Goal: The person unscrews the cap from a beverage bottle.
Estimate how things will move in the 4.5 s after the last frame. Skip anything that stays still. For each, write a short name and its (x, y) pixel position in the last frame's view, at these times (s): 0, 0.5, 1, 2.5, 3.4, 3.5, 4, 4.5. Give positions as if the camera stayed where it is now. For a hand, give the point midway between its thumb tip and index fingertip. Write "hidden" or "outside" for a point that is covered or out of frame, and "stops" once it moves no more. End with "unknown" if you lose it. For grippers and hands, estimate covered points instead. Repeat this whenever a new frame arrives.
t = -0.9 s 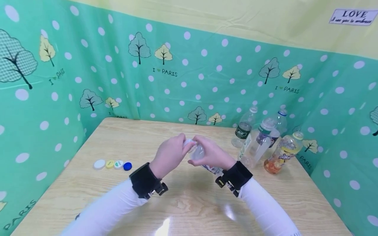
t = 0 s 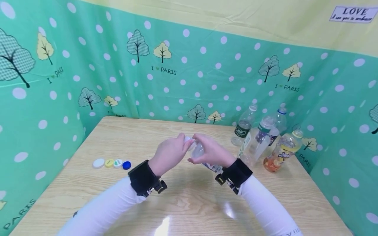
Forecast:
left hand: (185, 144) (190, 142) (192, 140) (187, 145) (188, 144) (189, 141) (188, 147) (185, 145)

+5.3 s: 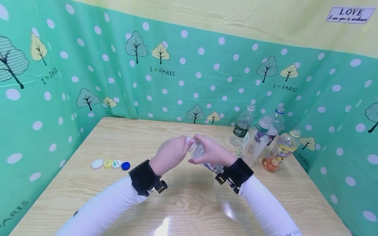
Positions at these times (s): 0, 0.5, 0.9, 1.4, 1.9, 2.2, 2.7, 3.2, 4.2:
clear plastic bottle with blue-and-white label: (207, 159) (207, 159) (207, 160) (207, 161) (207, 161) (209, 161) (207, 161) (208, 161) (216, 141)
white bottle cap: (188, 140) (190, 141) (190, 142) (187, 143) (167, 129) (103, 128) (93, 146) (84, 165) (84, 165)
left hand: (187, 146) (188, 144) (188, 142) (184, 149) (164, 134) (97, 135) (75, 160) (93, 150) (142, 156)
right hand: (188, 155) (187, 153) (188, 155) (187, 157) (188, 158) (190, 156) (188, 157) (189, 157) (205, 127)

